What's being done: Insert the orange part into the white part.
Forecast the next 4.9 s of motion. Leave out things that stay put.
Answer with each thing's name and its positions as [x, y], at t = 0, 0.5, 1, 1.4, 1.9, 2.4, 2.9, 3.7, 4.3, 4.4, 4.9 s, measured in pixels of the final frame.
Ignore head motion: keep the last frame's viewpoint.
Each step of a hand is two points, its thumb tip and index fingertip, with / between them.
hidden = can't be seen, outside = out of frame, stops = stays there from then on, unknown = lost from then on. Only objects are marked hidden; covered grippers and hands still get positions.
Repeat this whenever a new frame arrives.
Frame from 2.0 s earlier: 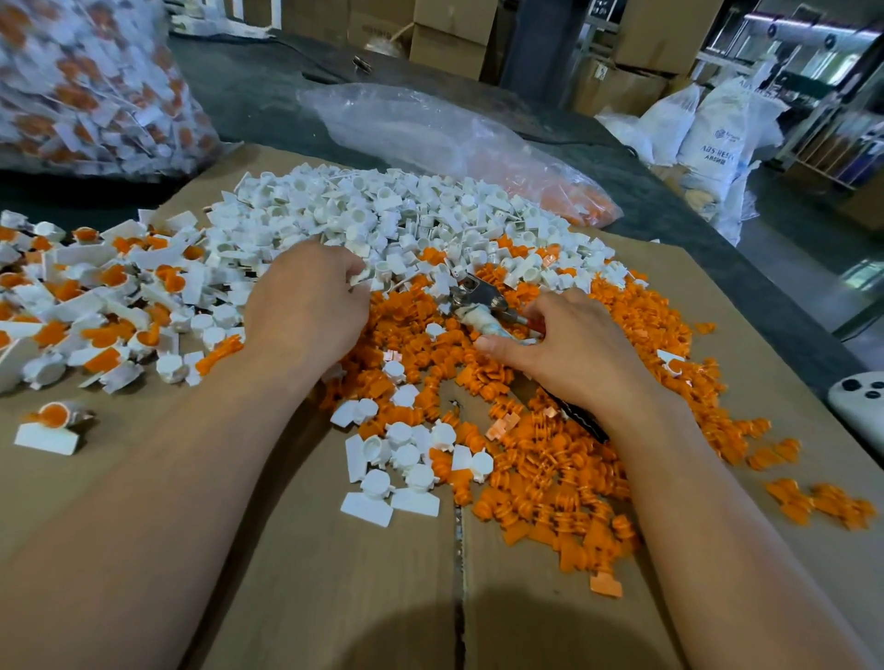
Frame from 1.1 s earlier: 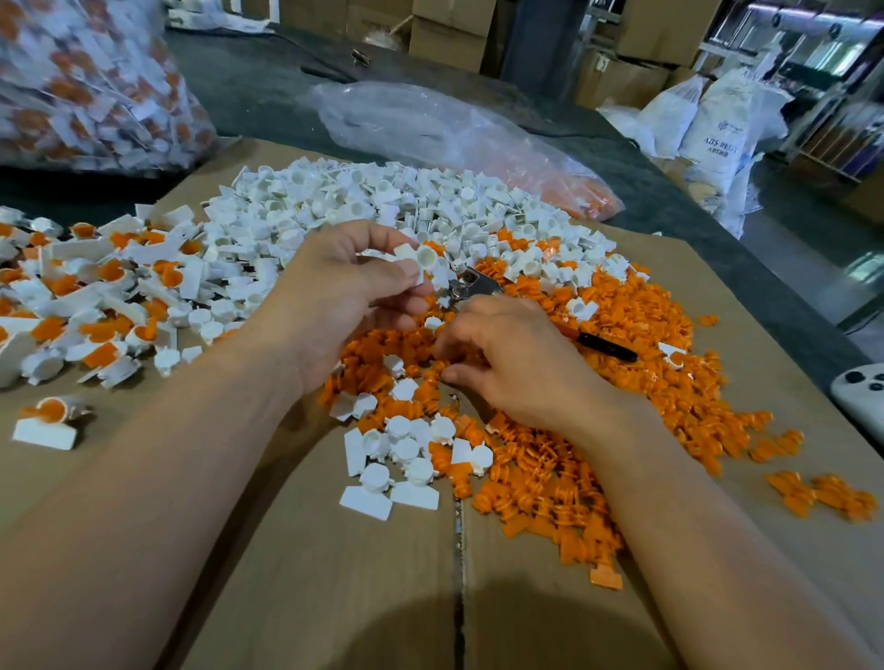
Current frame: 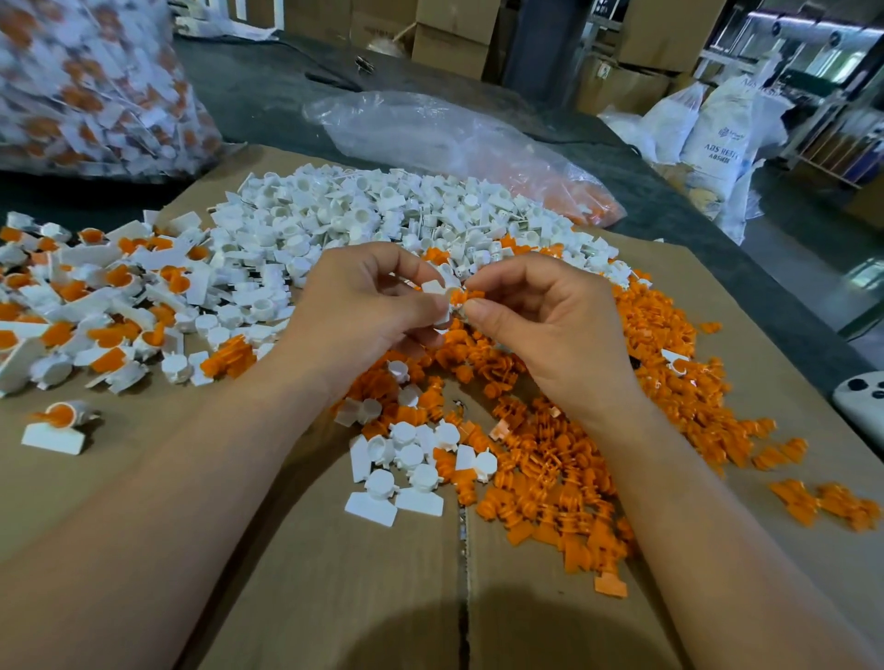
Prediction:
left hand: [449, 304]/[445, 292] [458, 315]/[460, 280] [453, 312]/[458, 281] [449, 310]/[465, 282] [447, 322]/[464, 292] [447, 315]/[454, 300] [452, 315]/[456, 302] [453, 308]/[453, 296] [456, 313]/[447, 305] [459, 315]/[450, 307] [460, 311]/[456, 302]
right hand: [454, 308]/[463, 285] [458, 300]/[471, 287] [450, 313]/[457, 267] [452, 310]/[458, 264] [454, 314]/[469, 252] [444, 326]/[448, 265] [444, 326]/[452, 269] [449, 327]/[456, 260] [449, 317]/[452, 271] stops

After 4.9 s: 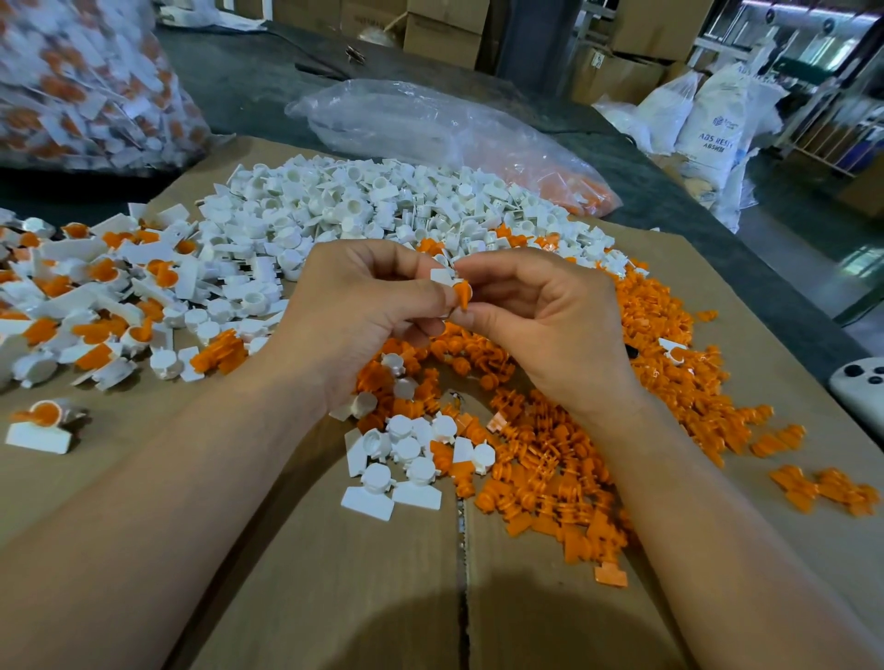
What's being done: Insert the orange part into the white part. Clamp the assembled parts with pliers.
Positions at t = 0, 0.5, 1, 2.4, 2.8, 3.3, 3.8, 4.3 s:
pliers with red-black handles and cloth wrap: hidden [508, 321] [509, 320] [529, 244] [487, 272] [486, 273] [480, 281] [473, 286]
white plastic part: [446, 280] [434, 266] [429, 264] [398, 229] [395, 221] [396, 220] [389, 226] [387, 231]
orange plastic part: [461, 292] [449, 277] [445, 272] [421, 232] [417, 224] [418, 220] [409, 226] [405, 232]
left hand: [457, 301]/[453, 292] [442, 290]/[437, 281] [441, 285]/[428, 273] [413, 240]/[405, 233] [415, 231]/[406, 227] [415, 232]/[408, 226] [412, 236]/[403, 232] [404, 242]/[397, 239]
right hand: [447, 310]/[454, 256] [535, 267]/[539, 241] [496, 384]/[527, 302] [504, 268]/[526, 284] [472, 299]/[477, 286] [466, 300]/[502, 320] [458, 310]/[481, 315] [454, 315]/[470, 313]

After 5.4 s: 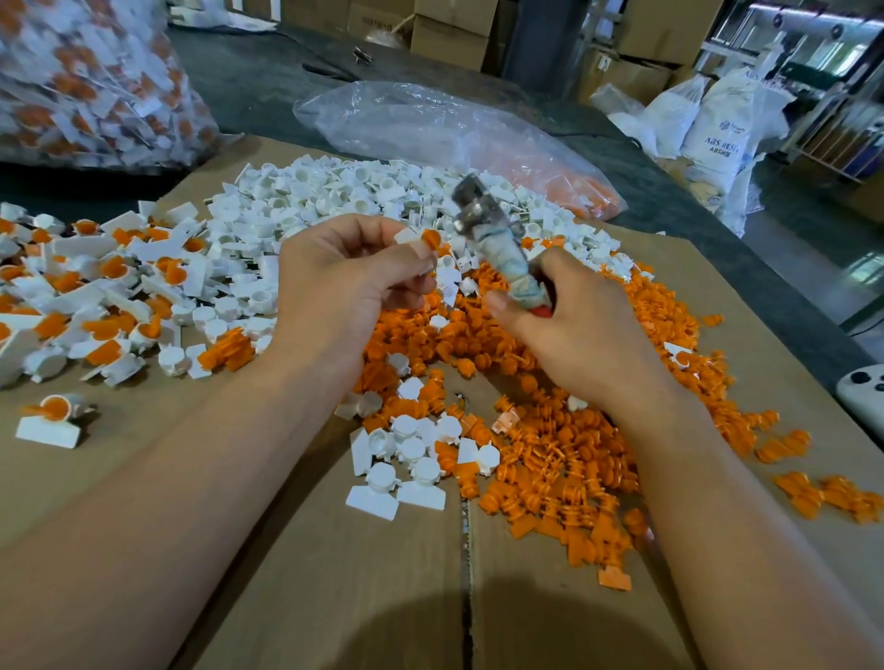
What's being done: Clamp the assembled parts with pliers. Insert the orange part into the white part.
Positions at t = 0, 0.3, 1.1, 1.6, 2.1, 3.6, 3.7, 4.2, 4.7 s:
pliers with red-black handles and cloth wrap: [506, 256] [530, 271] [525, 307] [521, 309] [519, 311] [515, 294] [515, 294] [515, 294] hidden
white plastic part: [414, 239] [448, 272] [450, 280] [266, 193] hidden hidden hidden hidden hidden
orange plastic part: [434, 242] [465, 272] [466, 278] [269, 191] hidden hidden hidden hidden hidden
white plastic part: hidden hidden hidden hidden hidden hidden [389, 292] [402, 268] [453, 287]
orange plastic part: hidden hidden hidden hidden hidden hidden hidden [485, 330] [482, 285]
left hand: [432, 249]/[421, 246] [445, 273]/[454, 261] [447, 283]/[452, 271] [283, 203]/[296, 214] [241, 201]/[264, 198] [390, 293]/[405, 262] [399, 302]/[406, 264] [401, 261]/[399, 266] [449, 293]/[452, 290]
right hand: [478, 291]/[514, 286] [502, 296]/[547, 288] [490, 328]/[542, 266] [489, 328]/[539, 273] [488, 329]/[539, 276] [473, 362]/[455, 343] [474, 363]/[456, 344] [475, 330]/[465, 318] [475, 286]/[484, 283]

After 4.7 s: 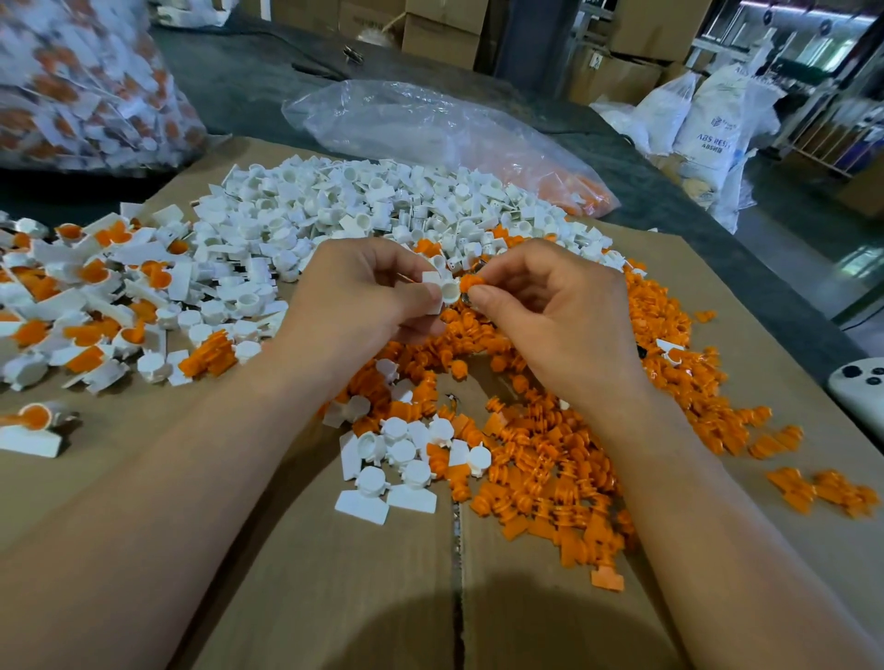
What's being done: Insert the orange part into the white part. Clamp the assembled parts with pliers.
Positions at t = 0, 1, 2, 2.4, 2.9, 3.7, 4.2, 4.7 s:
pliers with red-black handles and cloth wrap: [503, 293] [503, 293] [503, 293] [503, 293] [503, 293] [503, 293] [503, 293] [524, 320]
orange plastic part: [471, 283] [460, 290] [460, 290] [460, 296] [465, 293] [460, 296] [453, 287] [456, 288]
left hand: [438, 292]/[441, 289] [454, 299]/[453, 288] [454, 306]/[448, 293] [453, 303]/[450, 296] [456, 300]/[453, 291] [456, 306]/[454, 303] [447, 298]/[442, 291] [450, 299]/[442, 292]
right hand: [464, 284]/[472, 282] [458, 290]/[463, 301] [455, 300]/[451, 262] [457, 302]/[451, 266] [457, 308]/[458, 245] [457, 307]/[447, 270] [528, 313]/[549, 278] [499, 353]/[536, 298]

